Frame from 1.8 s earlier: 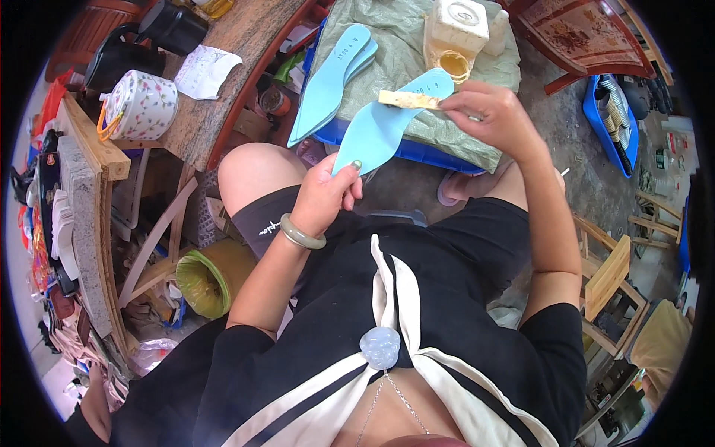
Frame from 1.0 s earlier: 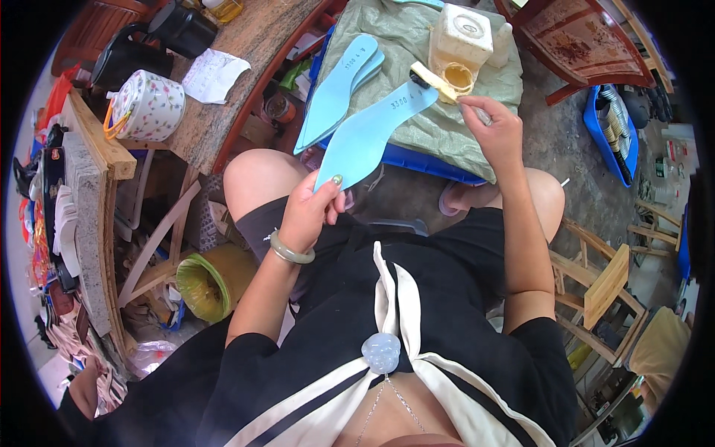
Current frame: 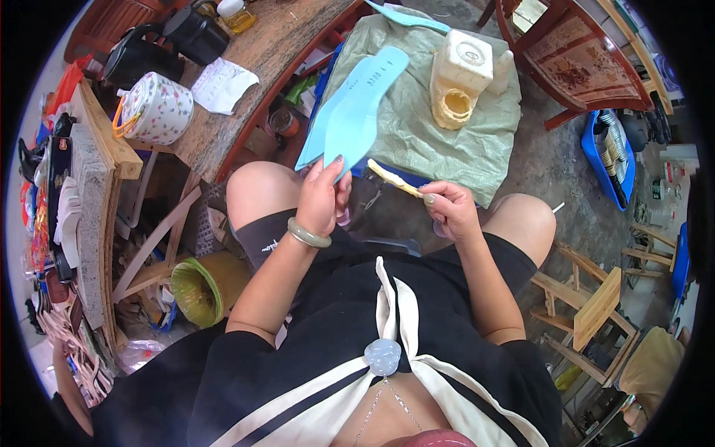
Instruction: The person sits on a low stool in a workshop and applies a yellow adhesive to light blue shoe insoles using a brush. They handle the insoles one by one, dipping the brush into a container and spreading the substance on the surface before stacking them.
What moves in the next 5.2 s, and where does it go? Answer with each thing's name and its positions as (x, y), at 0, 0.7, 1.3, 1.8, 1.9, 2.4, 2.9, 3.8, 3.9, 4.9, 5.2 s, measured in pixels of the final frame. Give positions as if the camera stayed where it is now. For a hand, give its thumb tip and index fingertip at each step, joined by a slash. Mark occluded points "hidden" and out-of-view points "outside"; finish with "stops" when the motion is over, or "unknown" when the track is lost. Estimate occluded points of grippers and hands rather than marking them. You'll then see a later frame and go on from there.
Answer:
glue brush with black bristles: (404, 186) (473, 161) (471, 161) (467, 159) (466, 160) (464, 161) (461, 162) (458, 163) stops
light blue insole: (361, 106) (411, 10) (419, 25) (412, 33) (413, 31) (383, 11) (384, 0) (386, 17) (385, 17) (378, 24) (377, 26)
left hand: (341, 158)/(346, 163) (403, 48)/(401, 49) (379, 34)/(376, 39) (378, 44)/(373, 48) (377, 41)/(374, 46) (361, 35)/(364, 38) (353, 29)/(356, 33) (372, 35)/(372, 43) (372, 33)/(371, 41) (345, 48)/(349, 54) (347, 50)/(345, 57)
right hand: (428, 199)/(421, 190) (488, 184)/(484, 176) (489, 186)/(485, 178) (485, 182)/(481, 174) (484, 182)/(480, 174) (483, 184)/(478, 177) (481, 186)/(477, 178) (479, 185)/(475, 177) stops

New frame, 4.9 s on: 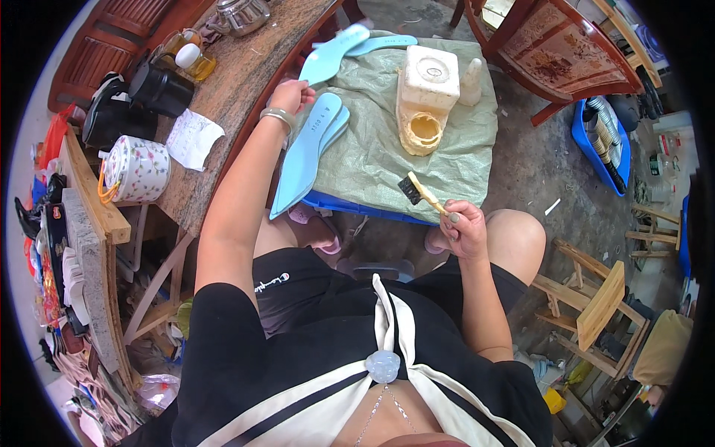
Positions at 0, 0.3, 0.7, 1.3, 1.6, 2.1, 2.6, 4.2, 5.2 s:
glue brush with black bristles: (429, 196) (427, 196) (424, 197) (449, 165) (466, 147) (437, 132) (441, 147) (395, 147) (401, 141)
light blue insole: (331, 55) (330, 57) (315, 76) stops
light blue insole: (303, 152) (303, 152) (303, 152) (309, 148) (312, 147) (300, 142) (353, 199) stops
left hand: (307, 81)/(311, 87) (309, 84)/(309, 90) (300, 96)/(293, 99) (300, 200)/(286, 171) (308, 199)/(291, 168) (282, 187)/(280, 173) (324, 229)/(333, 223) (318, 231)/(322, 221) (314, 235)/(315, 227)
right hand: (451, 217)/(447, 208) (450, 216)/(444, 208) (448, 215)/(443, 208) (470, 199)/(464, 189) (484, 168)/(481, 161) (453, 136)/(453, 132) (456, 166)/(455, 163) (411, 153)/(411, 148) (419, 147)/(419, 141)

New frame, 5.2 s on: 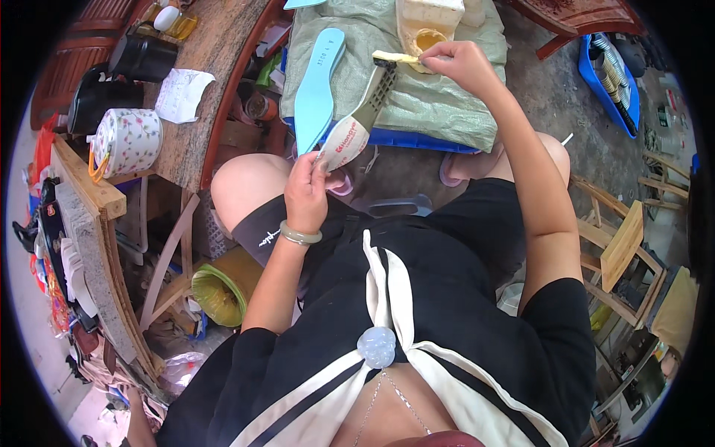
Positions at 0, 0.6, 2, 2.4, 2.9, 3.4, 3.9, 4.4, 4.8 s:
glue brush with black bristles: (407, 58) (430, 56) (411, 122) (394, 119) (428, 70) (440, 72) (430, 90) (357, 144) (418, 83)
light blue insole: (359, 121) (349, 125) (328, 111) (324, 115) (324, 121) (334, 128) (356, 144) (358, 139) (340, 140)
left hand: (323, 164)/(323, 155) (324, 171)/(334, 164) (320, 158)/(333, 157) (325, 164)/(337, 160) (320, 172)/(331, 169) (314, 184)/(325, 177) (329, 186)/(339, 180) (335, 180)/(342, 172) (323, 180)/(332, 172)
right hand: (428, 62)/(426, 58) (454, 70)/(448, 64) (449, 139)/(441, 129) (428, 134)/(423, 126) (457, 101)/(451, 90) (472, 96)/(466, 88) (469, 97)/(460, 91) (394, 148)/(389, 144) (448, 102)/(444, 94)

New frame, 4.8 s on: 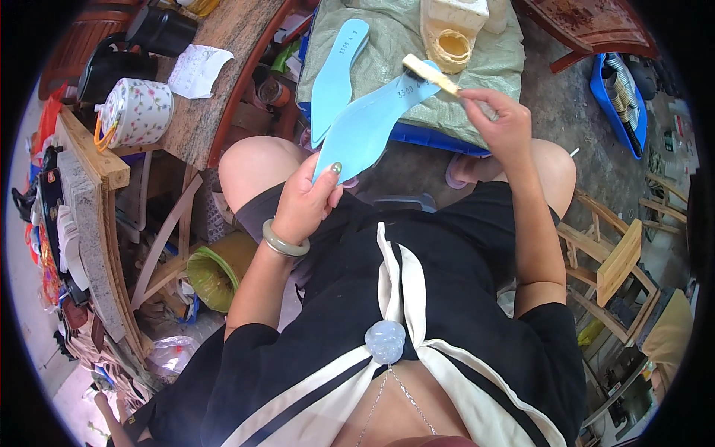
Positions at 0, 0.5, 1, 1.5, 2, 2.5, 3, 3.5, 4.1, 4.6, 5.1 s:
glue brush with black bristles: (440, 80) (455, 78) (410, 135) (437, 121) (442, 120) (466, 92) (466, 77) (407, 34) (470, 24) (537, 47) (518, 43)
light blue insole: (370, 121) (361, 100) (344, 16) outside outside outside stops
light blue insole: (334, 78) (334, 78) (334, 78) (334, 78) (334, 78) (334, 78) (330, 66) (319, 77) (369, 97) (437, 106) (401, 95)
light blue insole: hidden hidden hidden hidden hidden hidden hidden (344, 51) (371, 148) (333, 73) (333, 73)
left hand: (338, 165)/(346, 160) (342, 149)/(350, 147) (325, 84)/(331, 85) outside (391, 8)/(394, 16) (346, 124)/(320, 90) (339, 112)/(312, 77) (342, 135)/(315, 103) (392, 167)/(356, 118) (368, 122)/(330, 77) (358, 138)/(370, 138)
right hand: (467, 102)/(465, 94) (476, 107)/(475, 97) (439, 149)/(432, 142) (462, 141)/(456, 130) (466, 140)/(460, 131) (492, 122)/(486, 112) (494, 108)/(486, 94) (410, 62)/(402, 57) (433, 35)/(436, 32) (508, 46)/(510, 42) (507, 67)/(513, 52)

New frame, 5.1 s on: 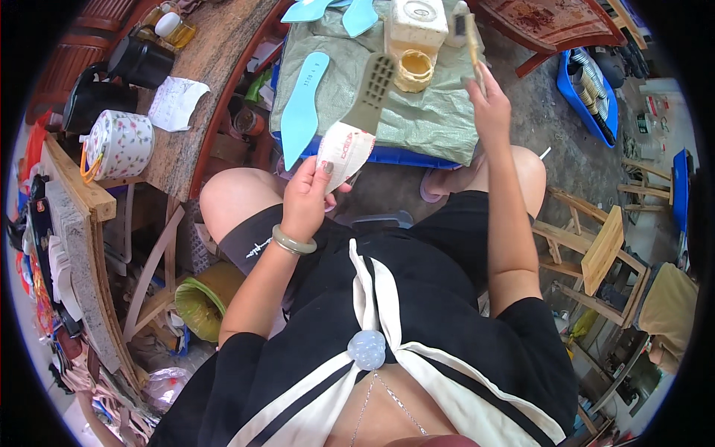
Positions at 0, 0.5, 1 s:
glue brush with black bristles: (475, 54) (435, 71) (425, 63)
light blue insole: (357, 123) (360, 142) (355, 141)
left hand: (328, 164)/(340, 162) (339, 176)/(348, 171) (332, 183)/(338, 173)
right hand: (465, 79)/(471, 63) (451, 78)/(453, 74) (439, 70)/(442, 68)

